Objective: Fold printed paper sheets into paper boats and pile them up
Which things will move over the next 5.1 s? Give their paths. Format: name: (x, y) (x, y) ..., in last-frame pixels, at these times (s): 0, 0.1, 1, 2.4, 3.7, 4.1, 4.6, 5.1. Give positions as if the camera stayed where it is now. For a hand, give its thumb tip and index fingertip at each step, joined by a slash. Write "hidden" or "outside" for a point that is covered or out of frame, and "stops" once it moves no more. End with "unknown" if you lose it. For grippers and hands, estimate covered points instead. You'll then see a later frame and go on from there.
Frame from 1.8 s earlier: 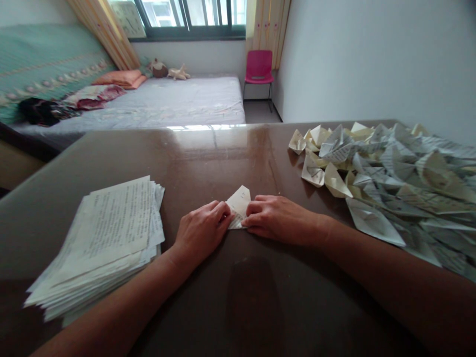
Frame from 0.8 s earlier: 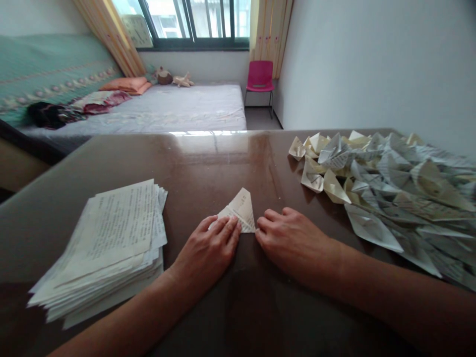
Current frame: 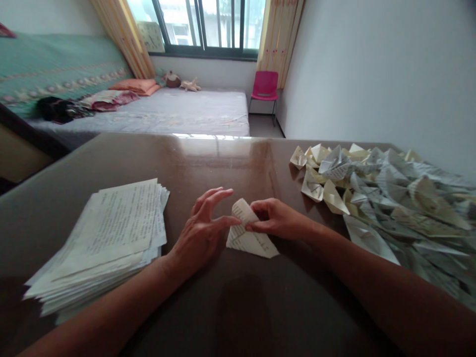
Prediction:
partly folded printed paper boat: (248, 232) (248, 217) (241, 221) (241, 222) (239, 217) (237, 216) (237, 212) (237, 219)
left hand: (226, 223)/(238, 226) (227, 222)/(237, 216) (234, 240)/(241, 227) (234, 240)/(237, 218) (232, 231)/(238, 216) (233, 232)/(237, 214) (235, 230)/(238, 220) (229, 233)/(233, 227)
right hand: (246, 229)/(245, 223) (245, 214)/(245, 209) (254, 241)/(238, 206) (262, 219)/(246, 219) (247, 232)/(242, 216) (249, 227)/(241, 218) (244, 225)/(243, 224) (254, 226)/(243, 223)

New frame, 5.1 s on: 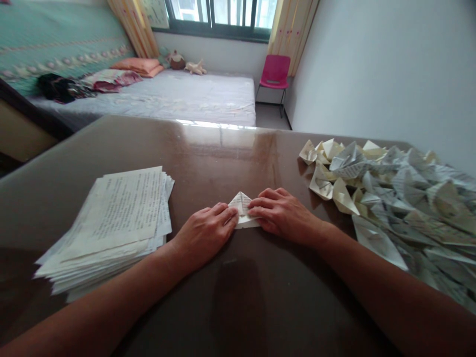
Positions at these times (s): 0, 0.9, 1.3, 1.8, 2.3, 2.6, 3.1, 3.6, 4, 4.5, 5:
partly folded printed paper boat: (242, 212) (243, 212) (243, 213) (242, 214) (248, 211) (247, 210) (246, 213) (244, 217) (247, 202) (246, 209) (246, 208)
left hand: (233, 226)/(237, 220) (232, 212)/(233, 215) (228, 208)/(230, 202) (216, 205)/(225, 196) (242, 232)/(249, 215) (241, 230)/(250, 215) (235, 221)/(230, 221) (231, 218)/(237, 195) (242, 214)/(238, 205) (237, 222)/(243, 216) (234, 221)/(235, 222)
right hand: (259, 221)/(248, 216) (257, 210)/(254, 214) (258, 206)/(261, 206) (261, 204)/(263, 204) (261, 202)/(263, 203) (262, 226)/(249, 212) (267, 215)/(267, 215) (253, 215)/(253, 210) (246, 215)/(244, 199) (254, 212)/(255, 213) (265, 218)/(259, 221)

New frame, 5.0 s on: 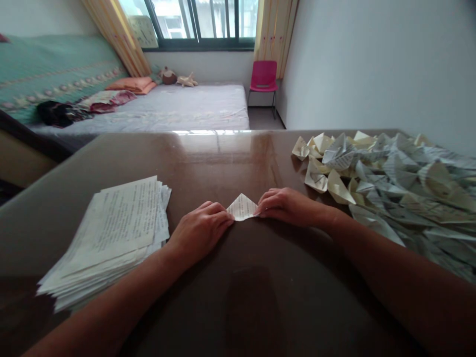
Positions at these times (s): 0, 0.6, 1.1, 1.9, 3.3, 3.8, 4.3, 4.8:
left hand: (232, 222)/(233, 224) (228, 211)/(229, 209) (229, 213)/(231, 208) (232, 231)/(242, 218) (236, 230)/(242, 222) (237, 227)/(245, 215) (242, 225)/(252, 212) (236, 221)/(246, 207)
right hand: (262, 216)/(257, 220) (264, 211)/(261, 209) (265, 211)/(263, 206) (263, 230)/(256, 227) (262, 224)/(258, 200) (259, 217)/(256, 213) (260, 219)/(258, 223) (253, 211)/(255, 210)

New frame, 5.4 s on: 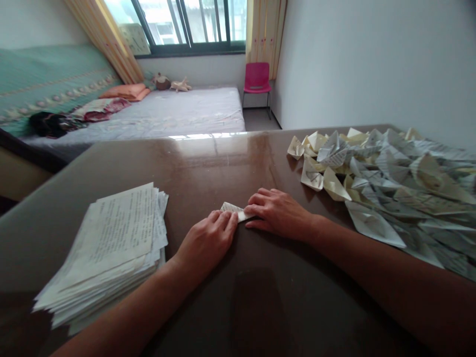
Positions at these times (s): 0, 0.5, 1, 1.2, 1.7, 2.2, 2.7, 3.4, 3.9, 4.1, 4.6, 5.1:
partly folded printed paper boat: (234, 212) (239, 217) (235, 214) (235, 214) (236, 214) (236, 215) (239, 214) (242, 213) stops
left hand: (227, 228)/(235, 218) (230, 222)/(244, 207) (239, 229)/(249, 214) (241, 231)/(250, 218) (243, 232)/(254, 216) (248, 236)/(256, 215) (245, 236)/(255, 224) (248, 243)/(248, 240) (242, 236)/(239, 240) (242, 232)/(257, 215) (238, 236)/(257, 224) (240, 238)/(255, 223)
right hand: (248, 227)/(247, 216) (250, 211)/(248, 214) (252, 208)/(251, 207) (256, 207)/(254, 209) (261, 216)/(258, 216) (260, 208)/(258, 208) (262, 223)/(264, 226) (259, 232)/(265, 244) (263, 216)/(262, 215) (268, 221)/(265, 222) (262, 207)/(270, 215) (266, 216)/(261, 216)

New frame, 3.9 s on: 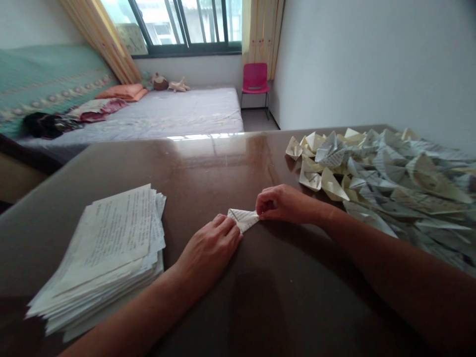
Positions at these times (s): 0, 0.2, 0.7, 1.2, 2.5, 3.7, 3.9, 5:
partly folded printed paper boat: (242, 220) (243, 218) (245, 215) (243, 217) (240, 223) (239, 225) (241, 227) (242, 205)
left hand: (241, 238)/(237, 241) (240, 233)/(256, 216) (237, 238)/(255, 225) (239, 239)/(254, 225) (237, 229)/(243, 202) (238, 228)/(238, 222) (241, 230)/(239, 226) (223, 208)/(230, 221)
right hand: (261, 217)/(261, 216) (266, 222)/(264, 223) (260, 208)/(268, 215) (264, 217)/(259, 217) (260, 215)/(257, 210) (256, 221)/(250, 218) (256, 227)/(256, 229) (264, 206)/(267, 215)

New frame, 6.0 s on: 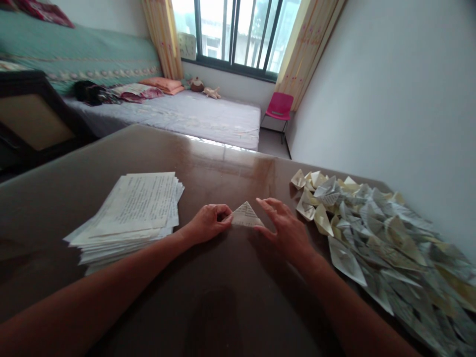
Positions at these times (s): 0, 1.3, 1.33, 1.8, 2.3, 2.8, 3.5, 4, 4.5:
partly folded printed paper boat: (246, 216) (240, 218) (241, 219) (241, 227) (246, 227) stops
left hand: (234, 217)/(232, 222) (236, 220)/(245, 210) (236, 221)/(245, 209) (235, 224)/(239, 209) (232, 227)/(241, 226) (237, 231)/(246, 230) (242, 239)/(246, 240) (241, 244)/(256, 235) (242, 249)/(257, 236)
right hand: (256, 226)/(257, 199) (245, 226)/(245, 199) (245, 225)/(244, 200) (248, 221)/(242, 212) (259, 227)/(249, 222) (260, 230)/(250, 224) (257, 224)/(253, 222) (257, 224)/(253, 222) (251, 219)/(243, 217)

